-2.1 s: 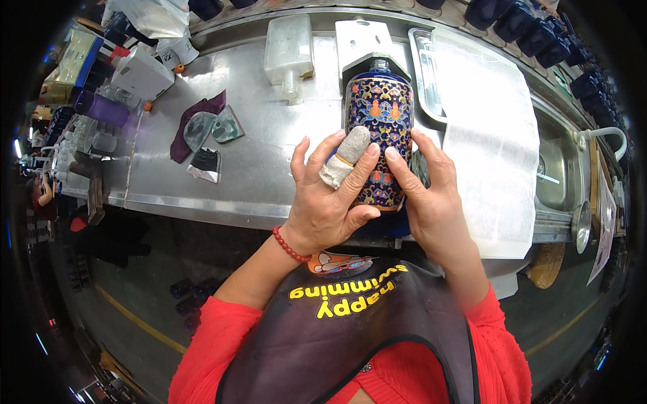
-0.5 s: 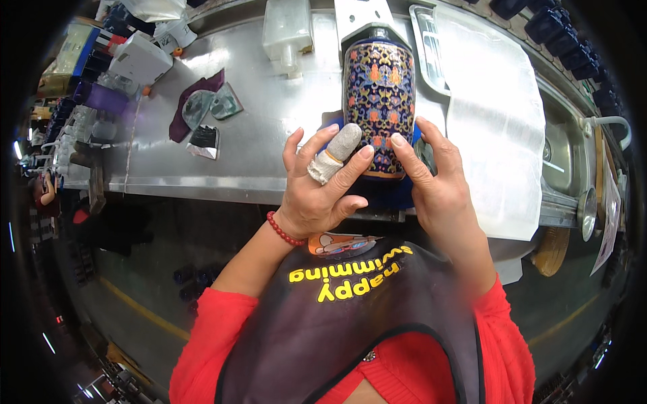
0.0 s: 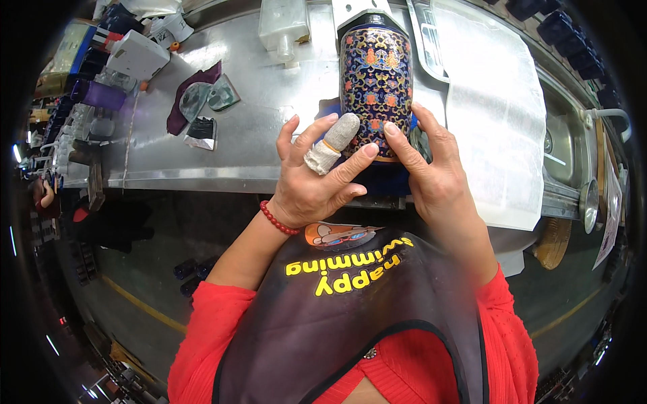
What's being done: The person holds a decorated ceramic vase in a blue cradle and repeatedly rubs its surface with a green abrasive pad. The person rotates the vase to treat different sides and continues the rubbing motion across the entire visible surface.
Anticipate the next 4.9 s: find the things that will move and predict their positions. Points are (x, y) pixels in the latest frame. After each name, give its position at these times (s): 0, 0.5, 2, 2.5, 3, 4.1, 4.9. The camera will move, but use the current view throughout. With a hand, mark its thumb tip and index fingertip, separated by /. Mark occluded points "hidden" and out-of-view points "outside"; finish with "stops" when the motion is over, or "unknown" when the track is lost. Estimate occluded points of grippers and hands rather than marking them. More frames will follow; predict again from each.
green abrasive pad: (420, 142) (419, 143) (417, 157) (436, 150) (444, 91) (439, 87) hidden
left hand: (368, 190)/(372, 148) (372, 201)/(365, 143) (372, 202)/(366, 144) (382, 213)/(382, 163) (399, 194)/(396, 131) (386, 158)/(373, 86) (385, 143)/(364, 72)
right hand: (415, 163)/(385, 128) (415, 166)/(387, 127) (412, 177)/(385, 147) (427, 157)/(422, 129) (440, 83)/(436, 67) (444, 78)/(440, 67) (422, 113)/(395, 68)

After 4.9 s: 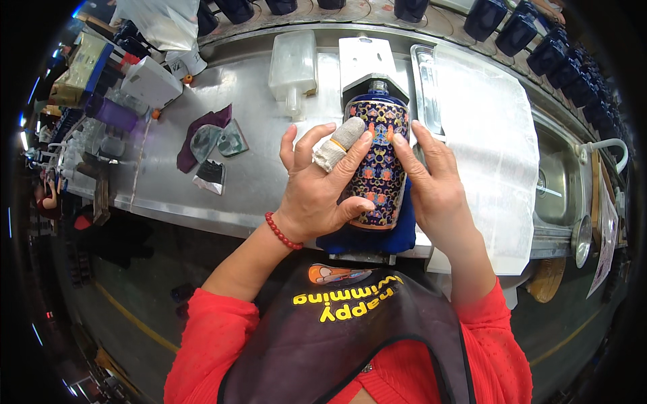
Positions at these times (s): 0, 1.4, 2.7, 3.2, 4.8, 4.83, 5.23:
green abrasive pad: hidden (426, 115) (434, 130) (428, 128) (403, 112) (385, 122) (366, 234)
left hand: (379, 210)/(365, 139) (355, 206)/(346, 144) (383, 146)/(379, 106) (388, 161)/(383, 104) (344, 187)/(331, 129) (343, 195)/(329, 137) (367, 227)/(335, 165)
right hand: (416, 177)/(393, 137) (423, 124)/(421, 105) (434, 127)/(436, 112) (433, 121)/(432, 107) (392, 157)/(377, 132) (390, 158)/(373, 138) (387, 225)/(374, 219)

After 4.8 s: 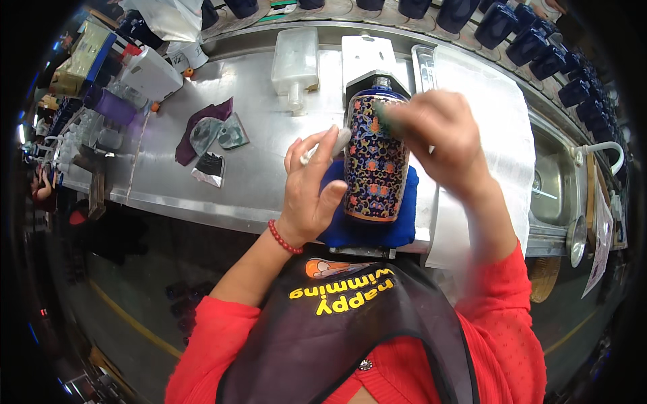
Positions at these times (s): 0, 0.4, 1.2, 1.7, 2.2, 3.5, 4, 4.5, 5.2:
green abrasive pad: (389, 116) (369, 225) (433, 165) (432, 167) (429, 167) (378, 228) (397, 235) (379, 220) (418, 200)
left hand: (346, 187)/(332, 130) (367, 221)/(337, 159) (391, 231)/(383, 168) (389, 226)/(372, 164) (384, 220)/(358, 155) (371, 218)/(344, 148) (367, 213)/(341, 143) (360, 220)/(339, 141) (371, 245)/(347, 179)
right hand: (393, 151)/(378, 130) (390, 217)/(378, 210) (431, 172)/(433, 158) (430, 171)/(432, 157) (426, 175)/(427, 157) (400, 232)/(385, 225) (412, 244)/(400, 227) (397, 237)/(386, 224) (417, 198)/(418, 186)

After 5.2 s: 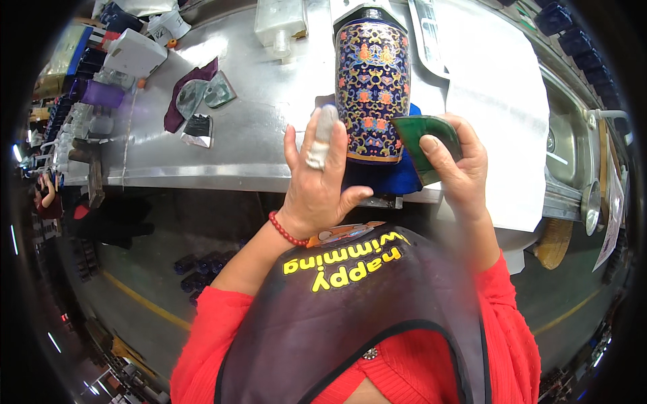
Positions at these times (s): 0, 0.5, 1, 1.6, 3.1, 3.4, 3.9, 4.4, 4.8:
green abrasive pad: (426, 141) (424, 141) (424, 142) (390, 107) (448, 120) (453, 130) (450, 147) (440, 146) (437, 144)
left hand: (375, 195)/(341, 119) (389, 204)/(386, 152) (373, 193)/(388, 167) (365, 160)/(347, 95) (385, 196)/(396, 141) (381, 176)/(391, 129) (368, 180)/(372, 137) (369, 164)/(367, 120) (369, 167)/(368, 125)
right hand: (423, 138)/(424, 126) (418, 136)/(421, 127) (421, 139)/(423, 129) (403, 141)/(392, 116) (438, 123)/(442, 113) (445, 133)/(450, 123) (439, 150)/(444, 139) (433, 150)/(437, 139) unknown

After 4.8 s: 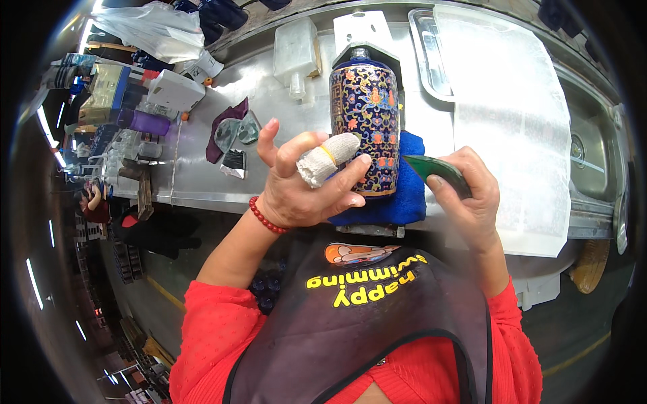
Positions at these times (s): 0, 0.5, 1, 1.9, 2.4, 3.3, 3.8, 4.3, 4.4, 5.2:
green abrasive pad: (434, 172) (431, 170) (428, 171) (417, 179) (377, 161) (364, 166) (359, 139) (402, 56) (372, 134) (397, 149)
left hand: (364, 199)/(364, 161) (359, 203)/(369, 153) (363, 199)/(376, 159) (361, 210)/(376, 165) (364, 193)/(334, 141) (372, 191)/(331, 130) (376, 193)/(339, 135) (369, 190)/(327, 130) (368, 189)/(325, 130) (374, 191)/(336, 126)

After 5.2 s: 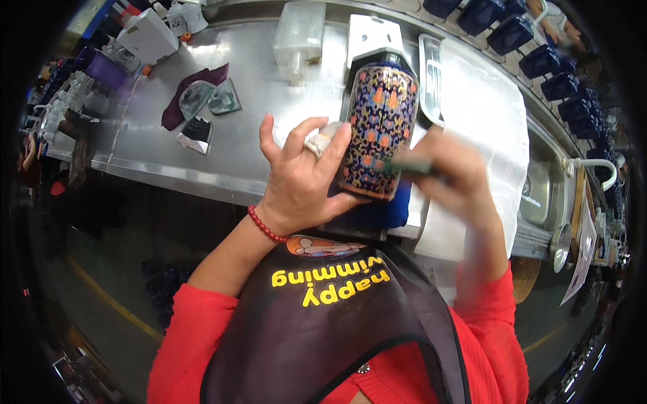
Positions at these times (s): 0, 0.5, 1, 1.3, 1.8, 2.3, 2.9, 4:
green abrasive pad: (406, 166) (370, 232) (398, 207) (386, 205) (386, 217) (423, 207) (401, 207) (382, 225)
left hand: (361, 195)/(346, 126) (362, 197)/(344, 126) (357, 200)/(335, 129) (361, 201)/(335, 126) (360, 201)/(331, 124) (358, 221)/(369, 190) (338, 216)/(348, 196) (342, 194)/(340, 154)
right hand: (407, 173)/(397, 148) (394, 217)/(388, 210) (399, 215)/(400, 200) (396, 219)/(391, 207) (394, 221)/(392, 210) (406, 212)/(420, 202) (397, 206)/(405, 197) (392, 227)/(390, 215)

